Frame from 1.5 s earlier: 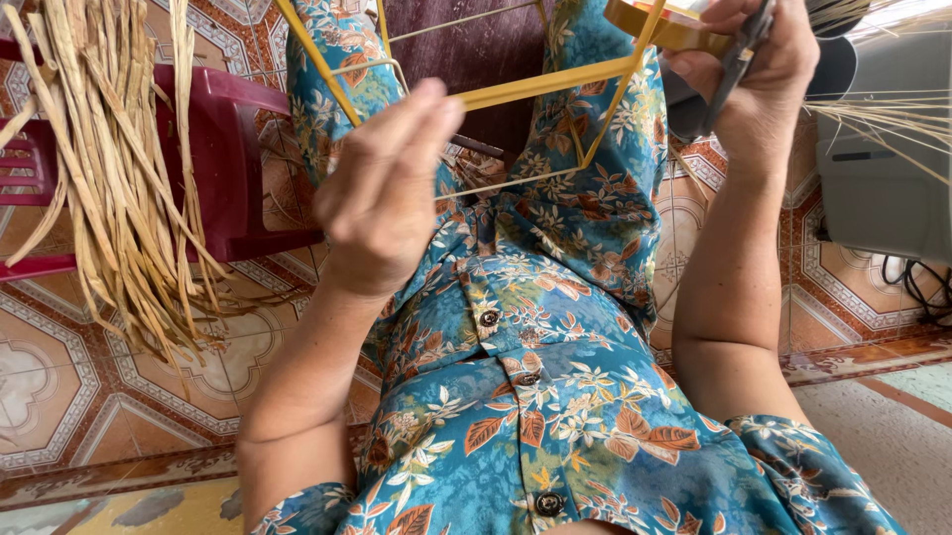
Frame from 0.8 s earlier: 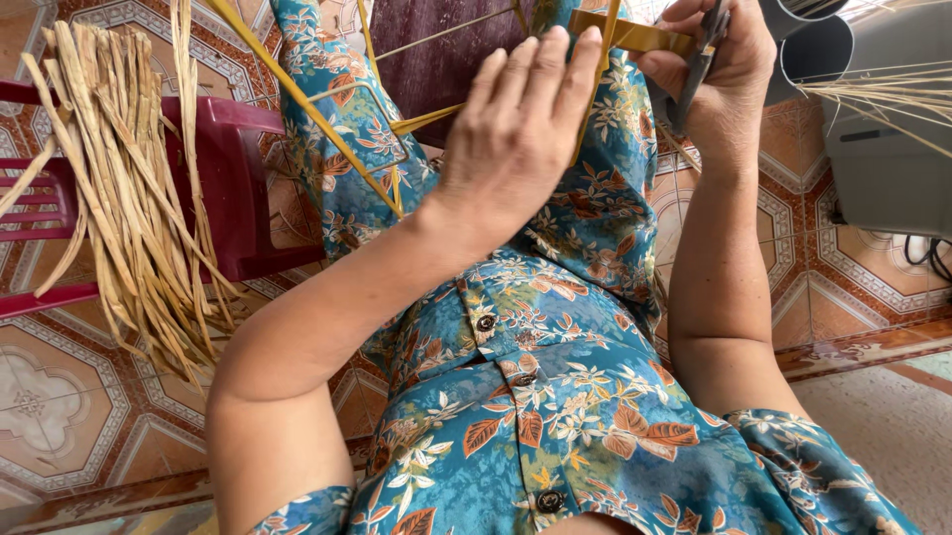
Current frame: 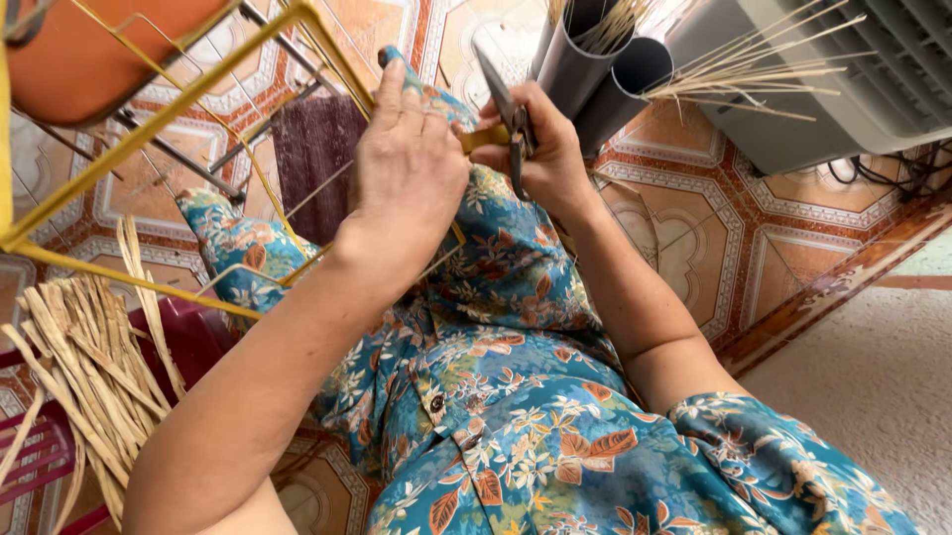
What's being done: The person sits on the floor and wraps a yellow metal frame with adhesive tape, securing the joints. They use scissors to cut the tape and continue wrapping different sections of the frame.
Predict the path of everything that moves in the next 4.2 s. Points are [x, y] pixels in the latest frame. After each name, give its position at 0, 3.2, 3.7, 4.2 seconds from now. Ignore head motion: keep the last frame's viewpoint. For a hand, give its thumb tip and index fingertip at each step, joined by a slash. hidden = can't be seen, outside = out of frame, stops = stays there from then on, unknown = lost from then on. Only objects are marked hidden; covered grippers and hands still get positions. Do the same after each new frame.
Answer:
yellow metal wire frame: [245, 163] hidden [293, 300] [270, 320]
roll of yellow tape: [495, 137] [152, 437] [372, 379] [362, 362]
large dark metal scissors: [509, 116] hidden [433, 324] [429, 335]
left hand: [446, 146]/[436, 124] [211, 504]/[184, 496] [344, 430]/[316, 422] [224, 417]/[199, 451]

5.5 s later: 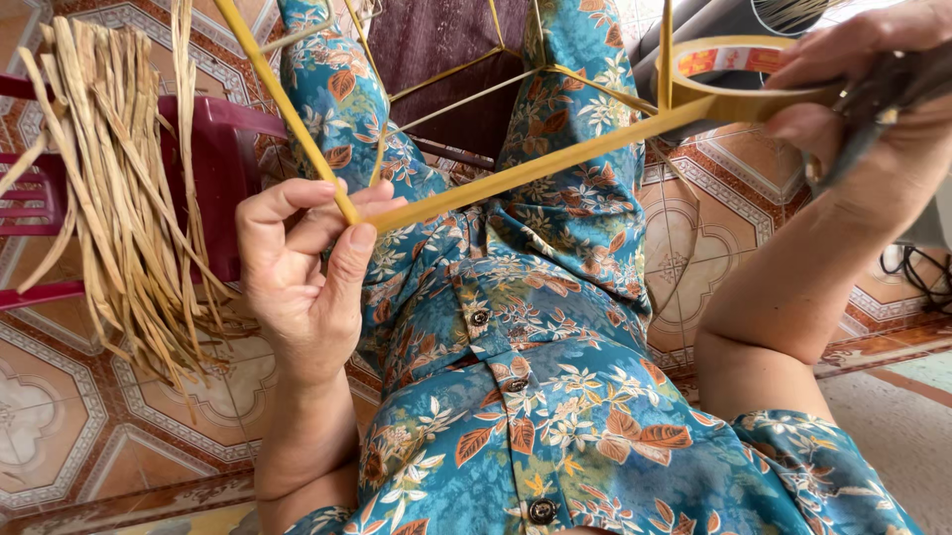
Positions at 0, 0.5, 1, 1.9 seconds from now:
yellow metal wire frame: [483, 82] [476, 77] [470, 64] [371, 14]
roll of yellow tape: [744, 79] [672, 63] [688, 68] [773, 64]
large dark metal scissors: [878, 104] [814, 55] [833, 65] [839, 59]
left hand: [363, 225]/[323, 201] [405, 192]/[424, 166] [616, 150]/[643, 91] [720, 64]/[725, 45]
right hand: [768, 127]/[835, 51] [723, 80]/[763, 22] [749, 91]/[780, 24] [744, 90]/[815, 17]

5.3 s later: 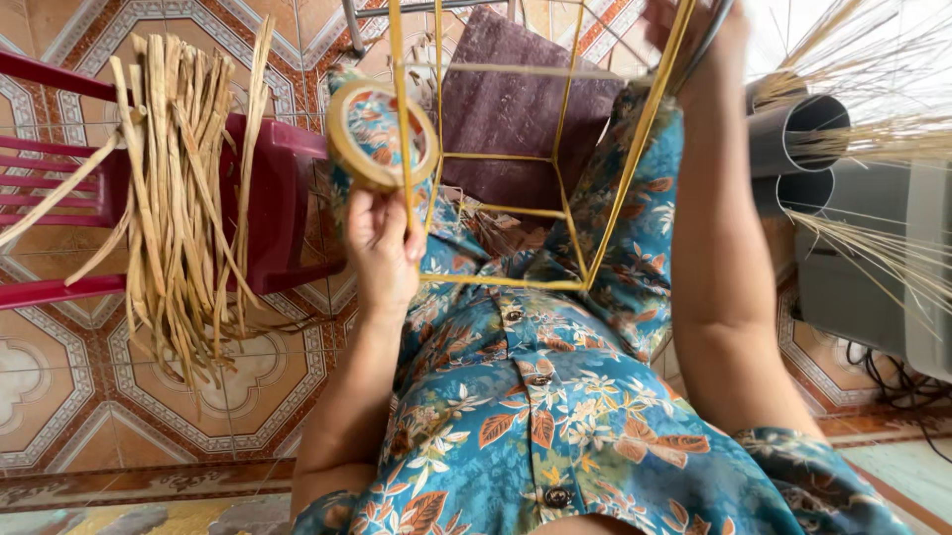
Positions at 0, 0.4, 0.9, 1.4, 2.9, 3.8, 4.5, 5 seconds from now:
yellow metal wire frame: [513, 141] [495, 100] [380, 68] [345, 105] [527, 91] [511, 83] [495, 82] [509, 84]
roll of yellow tape: [382, 134] [347, 119] [201, 129] [195, 134] [332, 138] [556, 141] [503, 63] [603, 69]
large dark metal scissors: [707, 42] [621, 36] [554, 15] [521, 134] [690, 50] [682, 118] [626, 32] [741, 8]
dark purple wooden stool: [521, 119] [515, 114] [522, 126] [497, 95] [490, 74] stops
left hand: [395, 187]/[394, 173] [369, 195]/[364, 169] [276, 218]/[265, 196] [261, 212]/[249, 192] [376, 176]/[362, 157] [435, 112]/[430, 83] [388, 37]/[368, 7] [406, 46]/[389, 37]
right hand: outside [608, 34]/outside [544, 63]/[544, 16] [519, 142]/[499, 126] [645, 45]/[664, 15] [613, 171]/[619, 115] [554, 83]/[567, 34] [680, 71]/[687, 8]

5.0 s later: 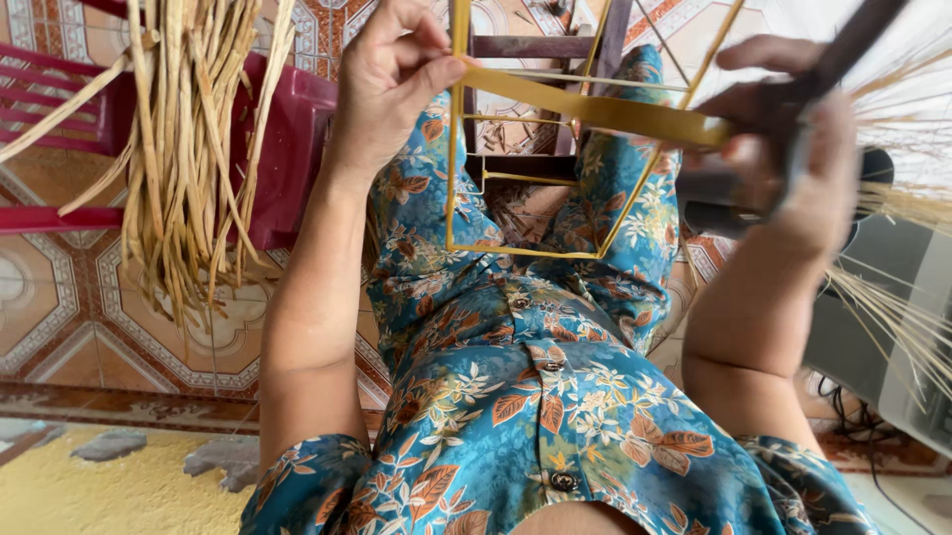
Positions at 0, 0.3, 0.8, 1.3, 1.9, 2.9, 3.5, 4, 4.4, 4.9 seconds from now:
yellow metal wire frame: [558, 111] [554, 114] [555, 113] [549, 105] [532, 91] [599, 22] [538, 72] [525, 67] [526, 62] [498, 12]
roll of yellow tape: [654, 122] [772, 126] [720, 108] [696, 107] [678, 103] [552, 45] [520, 37] [599, 16] [658, 0] outside
large dark metal scissors: [803, 97] [859, 126] [786, 112] [769, 114] [747, 97] outside outside outside outside outside
left hand: [462, 57]/[447, 44] [449, 64]/[427, 50] [453, 66]/[455, 50] [469, 78]/[476, 57] [634, 84]/[635, 86] [443, 21]/[451, 43] [378, 67]/[384, 58] [361, 70]/[365, 70] [355, 59]/[361, 61] [376, 76]/[377, 58]
right hand: [730, 146]/[750, 78] [783, 131]/[842, 85] [723, 108]/[763, 76] [715, 107]/[746, 76] [693, 107]/[712, 69] [532, 49]/outside [557, 16]/outside unknown

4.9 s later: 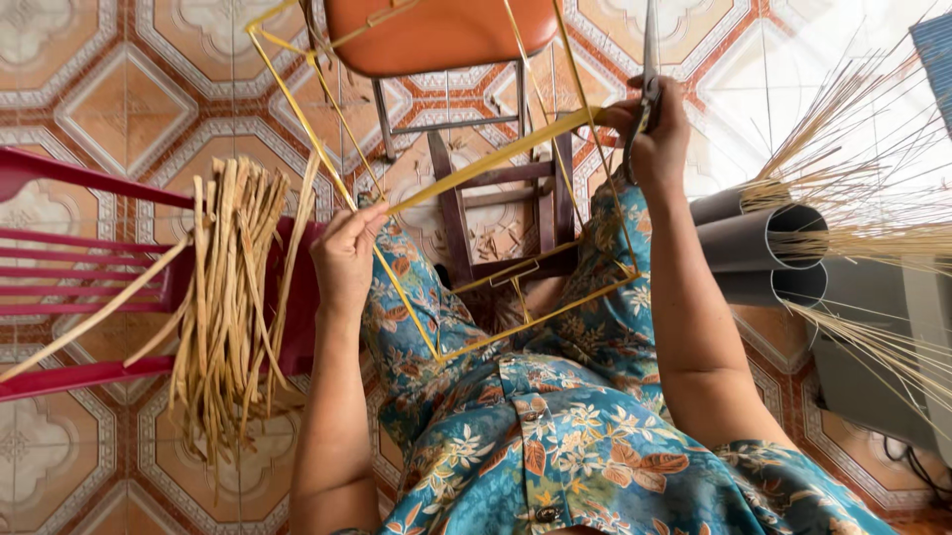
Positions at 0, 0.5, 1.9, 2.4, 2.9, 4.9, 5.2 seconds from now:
yellow metal wire frame: [461, 163] [456, 164] [572, 188] [542, 229] [524, 236] hidden hidden
roll of yellow tape: [613, 119] [595, 141] [647, 186] [520, 211] [725, 180] [640, 181] [642, 187]
large dark metal scissors: [649, 89] [642, 122] [690, 129] [542, 178] [792, 181] [695, 189] [690, 192]
left hand: [382, 218]/[382, 207] [386, 211]/[379, 212] [586, 207]/[570, 219] [463, 205]/[478, 210] [446, 212]/[447, 211] unknown
right hand: [607, 105]/[633, 83] [606, 132]/[624, 113] [647, 204]/[661, 145] [509, 216]/[537, 169] [725, 177]/[753, 155] [655, 179]/[678, 152] [650, 180]/[682, 158]

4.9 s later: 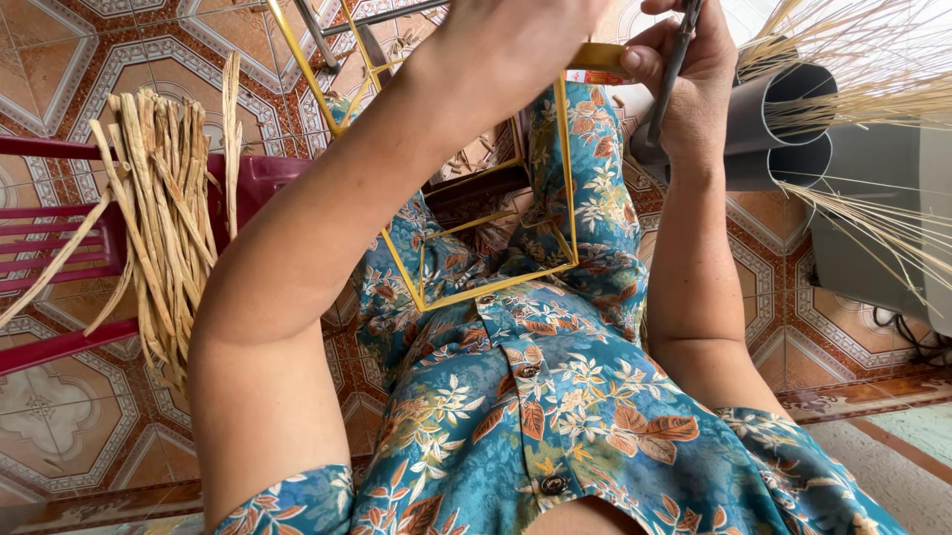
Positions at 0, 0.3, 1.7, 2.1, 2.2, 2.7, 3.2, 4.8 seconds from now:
yellow metal wire frame: hidden hidden [473, 143] [473, 143] [473, 143] [473, 143] [455, 138] [452, 103]
roll of yellow tape: [602, 59] [606, 67] hidden [638, 33] [615, 41] [525, 75] [387, 128] [44, 3]
large dark metal scissors: [674, 62] [667, 68] [599, 133] [600, 131] [597, 123] [611, 63] [624, 86] [597, 70]
right hand: [621, 54]/[651, 9] [614, 56]/[656, 18] [583, 158]/[572, 153] [581, 143]/[570, 143] [585, 143]/[574, 145] [567, 50]/[589, 48] [572, 84]/[597, 62] [556, 94]/[570, 63]

